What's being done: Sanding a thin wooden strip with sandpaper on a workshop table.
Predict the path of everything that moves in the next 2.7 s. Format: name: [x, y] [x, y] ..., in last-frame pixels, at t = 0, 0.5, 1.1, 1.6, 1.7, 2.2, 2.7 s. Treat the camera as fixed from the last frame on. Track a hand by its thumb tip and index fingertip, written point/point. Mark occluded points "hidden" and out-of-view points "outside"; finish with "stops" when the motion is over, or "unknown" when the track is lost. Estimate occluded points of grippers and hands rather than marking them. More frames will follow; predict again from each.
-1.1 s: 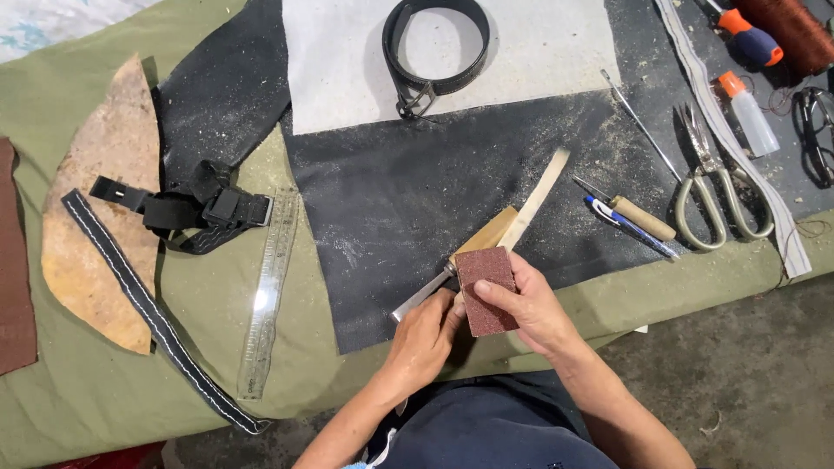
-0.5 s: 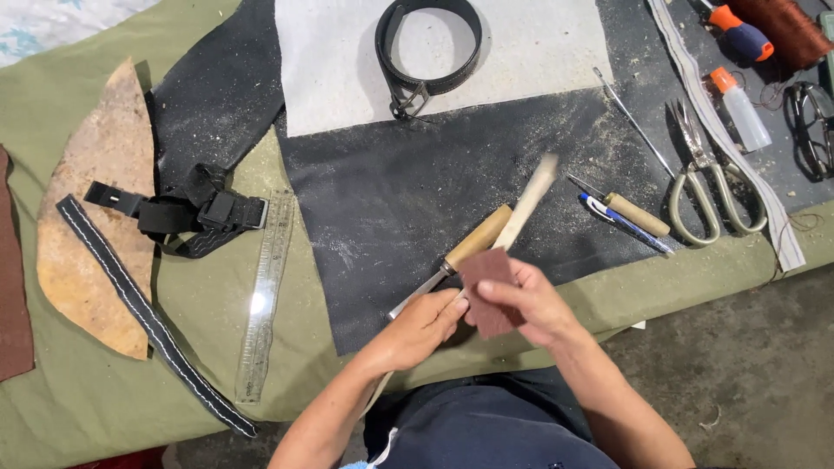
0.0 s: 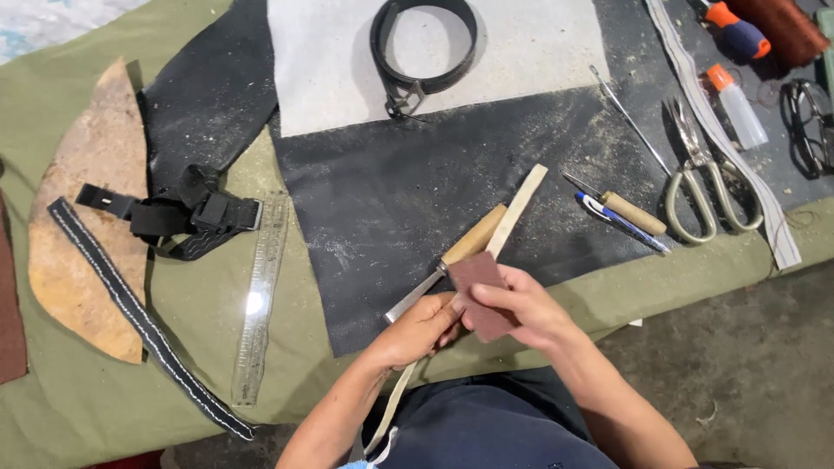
thin pale wooden strip: [495, 245] [454, 288] [433, 309] [441, 327] [436, 328] [453, 293] [460, 313]
reddish-brown sandpaper piece: [483, 296] [523, 256] [558, 226] [528, 232] [528, 227] [556, 244] [510, 260]
left hand: [465, 300]/[469, 327] [443, 309]/[450, 335] [426, 328]/[432, 353] [426, 351]/[429, 379] [426, 351]/[439, 368] [437, 314]/[454, 331] [449, 331]/[457, 353]
right hand: [465, 290]/[468, 288] [521, 257]/[531, 267] [562, 216]/[554, 211] [518, 225]/[517, 215] [520, 219]/[518, 210] [545, 227]/[555, 225] [501, 254]/[498, 245]

